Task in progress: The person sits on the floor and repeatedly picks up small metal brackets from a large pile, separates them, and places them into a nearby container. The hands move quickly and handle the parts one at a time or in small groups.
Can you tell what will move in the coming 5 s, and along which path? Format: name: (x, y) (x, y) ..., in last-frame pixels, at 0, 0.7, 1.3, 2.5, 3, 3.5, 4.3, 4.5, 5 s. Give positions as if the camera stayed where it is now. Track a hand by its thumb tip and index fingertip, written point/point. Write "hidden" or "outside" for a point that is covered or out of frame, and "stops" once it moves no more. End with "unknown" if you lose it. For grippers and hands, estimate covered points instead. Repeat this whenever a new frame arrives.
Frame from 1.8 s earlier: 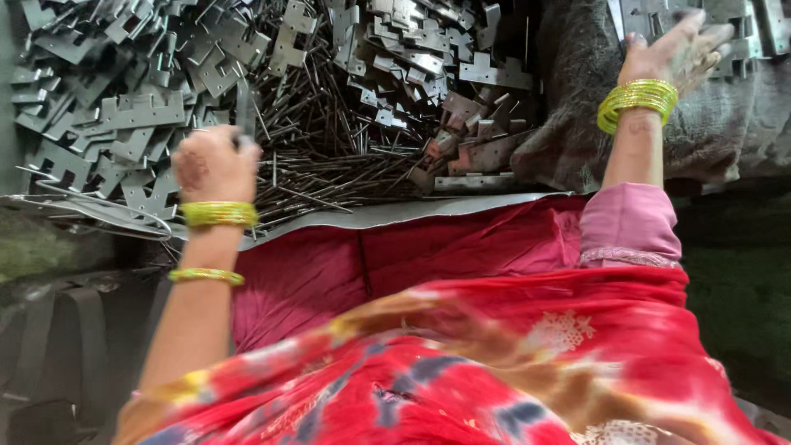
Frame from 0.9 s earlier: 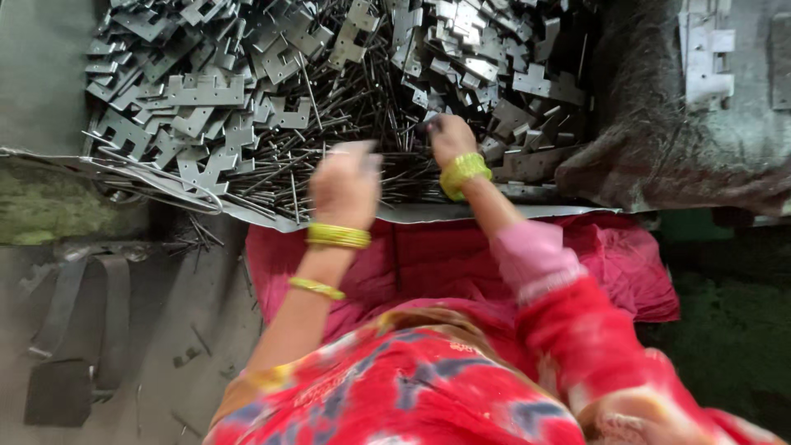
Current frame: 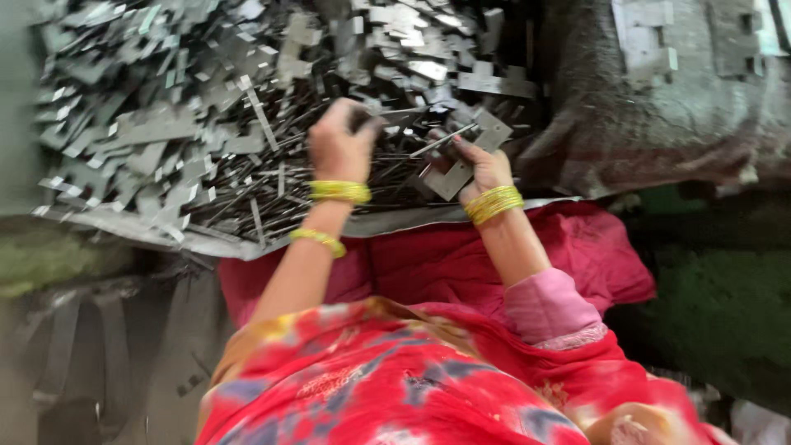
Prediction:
notched steel hinge leaf: (467, 155) (330, 142) (373, 184) (500, 94) outside hidden hidden hidden hidden
notched steel hinge leaf: (393, 117) (205, 234) (348, 198) (486, 98) outside hidden hidden hidden hidden
notched steel hinge leaf: hidden hidden hidden hidden hidden (356, 173) (341, 193) (351, 154) (507, 151)
left hand: (381, 122)/(369, 113) (177, 209)/(169, 201) (339, 162)/(336, 149) (197, 207)/(200, 202) (208, 206)/(198, 215) (334, 167)/(330, 150) (246, 203)/(260, 198) (290, 147)/(291, 147) (429, 95)/(403, 112)
right hand: (460, 138)/(454, 132) (333, 161)/(335, 159) (375, 139)/(356, 150) (498, 132)/(502, 124) outside (421, 182)/(403, 113) (359, 189)/(338, 178) (372, 165)/(361, 151) (512, 126)/(501, 126)

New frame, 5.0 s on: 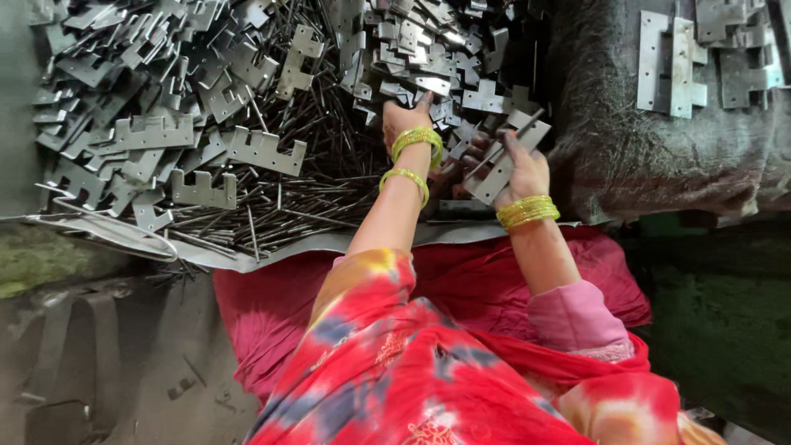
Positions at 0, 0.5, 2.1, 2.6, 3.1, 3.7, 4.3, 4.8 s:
notched steel hinge leaf: (507, 157) (474, 166) (378, 215) outside hidden hidden hidden hidden
notched steel hinge leaf: hidden (339, 123) (371, 225) outside hidden hidden hidden hidden
notched steel hinge leaf: hidden hidden hidden hidden (411, 189) (529, 125) (340, 137) (358, 152)
left hand: (430, 97)/(402, 113) (355, 145)/(342, 143) (348, 202)/(351, 186) (298, 170)/(297, 146) (404, 137)/(399, 134) outside (349, 431)/(396, 368) (258, 210)/(266, 209)
right hand: (512, 132)/(501, 132) (479, 138)/(469, 134) (401, 218)/(403, 199) outside (437, 150)/(432, 140) (516, 105)/(508, 103) (332, 157)/(335, 147) (316, 151)/(315, 149)

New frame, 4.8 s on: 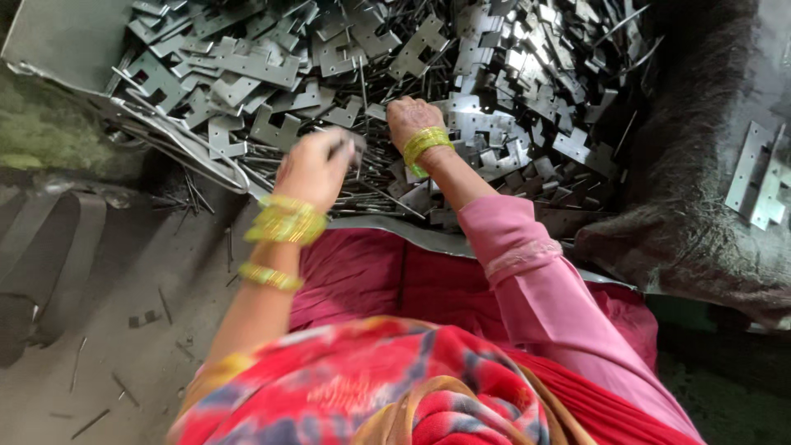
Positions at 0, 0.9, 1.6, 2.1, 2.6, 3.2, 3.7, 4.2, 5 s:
notched steel hinge leaf: (447, 134) (485, 177) (391, 199) outside hidden hidden hidden hidden hidden
notched steel hinge leaf: hidden hidden hidden (345, 128) (476, 181) (392, 123) (544, 198) (462, 190) (404, 176)
notched steel hinge leaf: hidden hidden hidden hidden hidden hidden hidden (428, 134) (393, 180)
left hand: (351, 149)/(355, 152) (460, 202)/(470, 188) (369, 197)/(380, 189) (361, 141)/(350, 127) (481, 126)/(477, 126) (301, 158)/(304, 158) (443, 159)/(431, 140) (422, 145)/(411, 129) (351, 122)/(340, 116)
right hand: (400, 119)/(399, 117) (512, 160)/(475, 150) (400, 207)/(403, 188) (762, 125)/outside (484, 162)/(480, 143) (405, 117)/(399, 108) (558, 171)/(548, 166) (472, 168)/(463, 160) (418, 189)/(420, 175)

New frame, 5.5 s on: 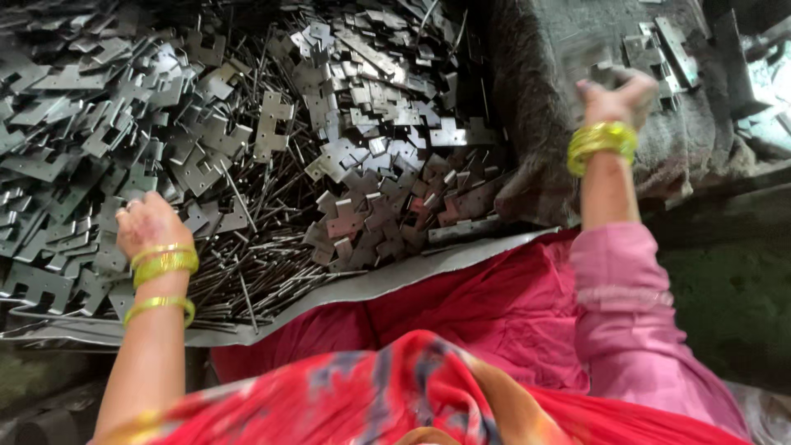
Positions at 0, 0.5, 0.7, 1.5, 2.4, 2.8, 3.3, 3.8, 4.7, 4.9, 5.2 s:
notched steel hinge leaf: (596, 62) (581, 13) hidden hidden hidden hidden hidden hidden hidden hidden hidden
notched steel hinge leaf: (581, 64) (572, 16) hidden hidden hidden hidden hidden hidden hidden hidden hidden
notched steel hinge leaf: hidden (247, 205) (356, 221) (418, 127) (348, 221) (301, 262) (454, 135) hidden hidden hidden hidden
notched steel hinge leaf: hidden hidden hidden hidden hidden hidden hidden hidden (387, 223) (398, 222) (371, 225)
left hand: (162, 215)/(156, 208) (226, 248)/(208, 241) (332, 248)/(321, 233) (312, 153)/(302, 162) (355, 284)/(347, 261) (291, 274)/(291, 262) (245, 205)/(231, 203) (208, 202)/(200, 199) (347, 212)/(341, 201) (342, 186)/(324, 181) (324, 184)/(315, 169)
right hand: (582, 82)/(608, 72) (559, 43)/(592, 12) (376, 203)/(360, 194) (408, 155)/(409, 136) (356, 203)/(331, 207) (298, 245)/(305, 204) (472, 170)/(473, 159) (559, 50)/(605, 45) (393, 189)/(377, 194) (393, 193)/(391, 191) (378, 190)/(360, 192)

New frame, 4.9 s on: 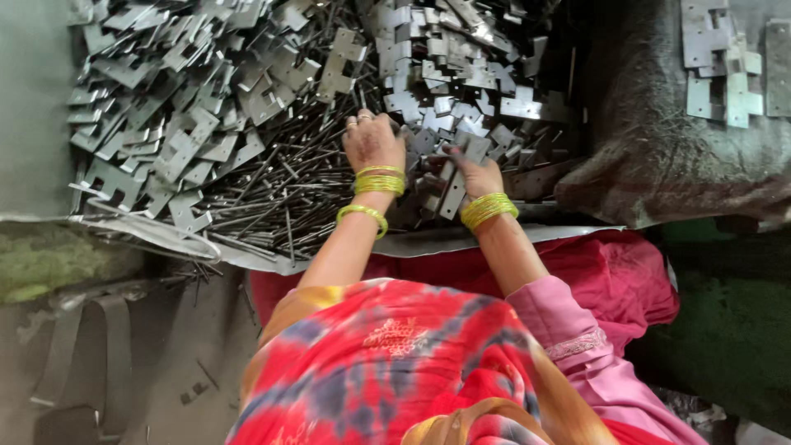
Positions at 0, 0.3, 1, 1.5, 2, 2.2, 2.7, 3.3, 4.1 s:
notched steel hinge leaf: (455, 179) (427, 177) (374, 205) (712, 26) hidden hidden hidden hidden hidden
notched steel hinge leaf: hidden (397, 144) (369, 218) (691, 29) hidden hidden hidden hidden hidden
notched steel hinge leaf: hidden hidden hidden (277, 103) (414, 185) (426, 195) (382, 95) (406, 107) (441, 173)
left hand: (405, 132)/(388, 125) (390, 124)/(383, 106) (357, 212)/(357, 200) (277, 119)/(277, 94) (409, 134)/(401, 141) (407, 147)/(404, 149) (332, 205)/(329, 200) (351, 199)/(347, 195) (361, 159)/(349, 148)
right hand: (454, 148)/(452, 146) (441, 141)/(422, 141) (392, 216)/(392, 196) (696, 10)/outside (425, 190)/(426, 161) (430, 180)/(413, 174) (390, 114)/(399, 104) (407, 114)/(411, 107) (429, 160)/(425, 155)

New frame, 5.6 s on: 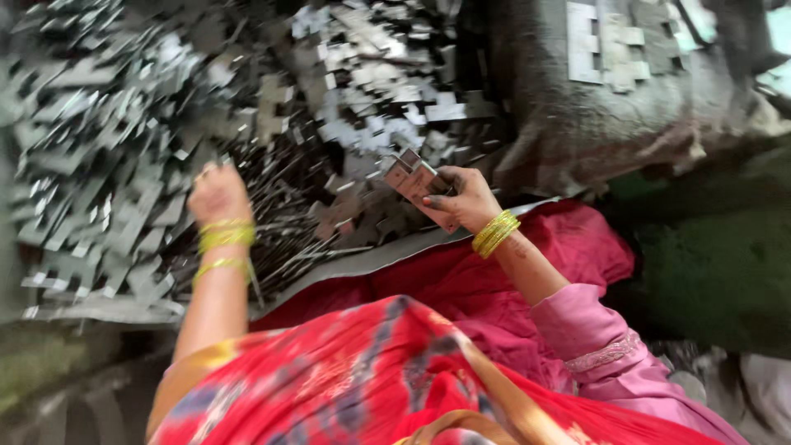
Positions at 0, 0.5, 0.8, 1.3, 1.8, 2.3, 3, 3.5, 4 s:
notched steel hinge leaf: (426, 185) outside hidden hidden hidden hidden hidden hidden hidden
notched steel hinge leaf: (417, 193) outside hidden hidden hidden hidden hidden hidden hidden
notched steel hinge leaf: hidden (278, 196) (285, 254) (564, 169) (648, 228) (646, 224) (625, 229) (643, 198) (603, 30)
steel hinge with pin: hidden hidden hidden hidden hidden outside (609, 21) (592, 36) (592, 36)
left hand: (225, 173)/(228, 177) (248, 221)/(240, 219) (248, 255)/(245, 252) (573, 136)/(566, 139) (635, 34)/(624, 31) outside (592, 31)/(592, 22) (537, 129)/(535, 123) (370, 217)/(366, 211)
right hand: (427, 201)/(430, 187) (611, 30)/(626, 8) unknown

